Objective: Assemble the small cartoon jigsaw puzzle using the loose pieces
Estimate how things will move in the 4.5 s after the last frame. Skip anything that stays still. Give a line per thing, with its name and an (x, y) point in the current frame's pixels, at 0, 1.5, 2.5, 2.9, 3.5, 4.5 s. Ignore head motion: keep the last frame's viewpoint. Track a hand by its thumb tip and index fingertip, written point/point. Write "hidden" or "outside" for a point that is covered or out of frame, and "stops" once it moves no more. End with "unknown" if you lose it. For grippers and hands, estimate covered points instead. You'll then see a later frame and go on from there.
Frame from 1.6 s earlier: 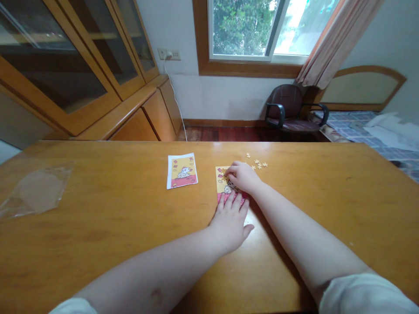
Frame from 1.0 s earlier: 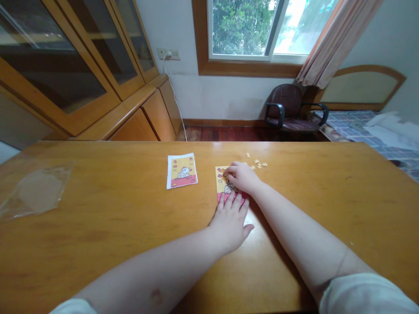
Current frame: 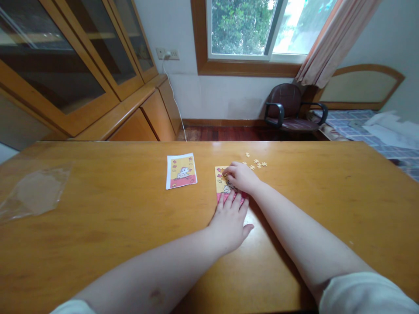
small yellow jigsaw piece: (255, 160) (257, 160) (255, 162) (249, 159) (226, 172) (222, 172)
right hand: (229, 174)/(223, 175) (258, 161)/(257, 160) (255, 164)/(255, 163) (251, 161)/(250, 160) (228, 178)/(226, 174) (225, 177)/(221, 175)

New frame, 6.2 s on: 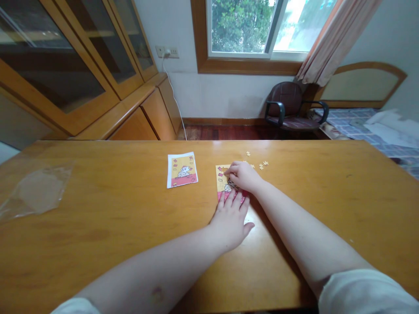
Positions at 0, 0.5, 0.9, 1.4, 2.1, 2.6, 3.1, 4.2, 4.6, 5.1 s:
small yellow jigsaw piece: (265, 163) (265, 163) (265, 163) (266, 162) (264, 163) (230, 169) (224, 173) stops
right hand: (231, 174)/(224, 175) (231, 174)/(224, 175) (234, 170)/(229, 170) (268, 164)/(265, 160) (265, 169)/(265, 168) (234, 170)/(231, 168) (225, 175)/(223, 174) (226, 177)/(227, 177) (226, 176)/(224, 176) (226, 175)/(223, 174)

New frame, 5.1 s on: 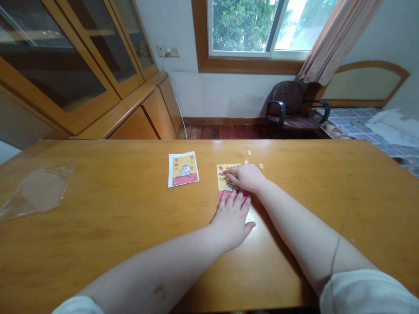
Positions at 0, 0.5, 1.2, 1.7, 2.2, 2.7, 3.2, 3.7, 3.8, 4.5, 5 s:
small yellow jigsaw piece: (249, 153) (249, 153) (249, 153) (249, 153) (249, 154) (249, 158) (248, 160) stops
right hand: (227, 175)/(224, 173) (227, 174)/(225, 171) (227, 174)/(224, 170) (254, 155)/(250, 153) (248, 159)/(248, 155) (253, 159)/(252, 159) (249, 162)/(250, 162) (249, 162)/(249, 162) (250, 163)/(249, 162) (250, 161)/(248, 159) (250, 163)/(248, 163)

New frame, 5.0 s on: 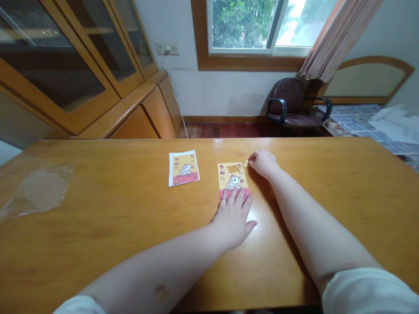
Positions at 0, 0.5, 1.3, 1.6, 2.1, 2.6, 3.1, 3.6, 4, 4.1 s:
small yellow jigsaw piece: (247, 160) (248, 162) (244, 157) (232, 165) (228, 168) stops
right hand: (251, 162)/(249, 161) (250, 165)/(250, 165) (248, 160)/(244, 157) (237, 163)/(234, 164) (232, 168)/(228, 170) (233, 167)/(230, 162) (232, 167)/(229, 166) (231, 167)/(228, 168) stops

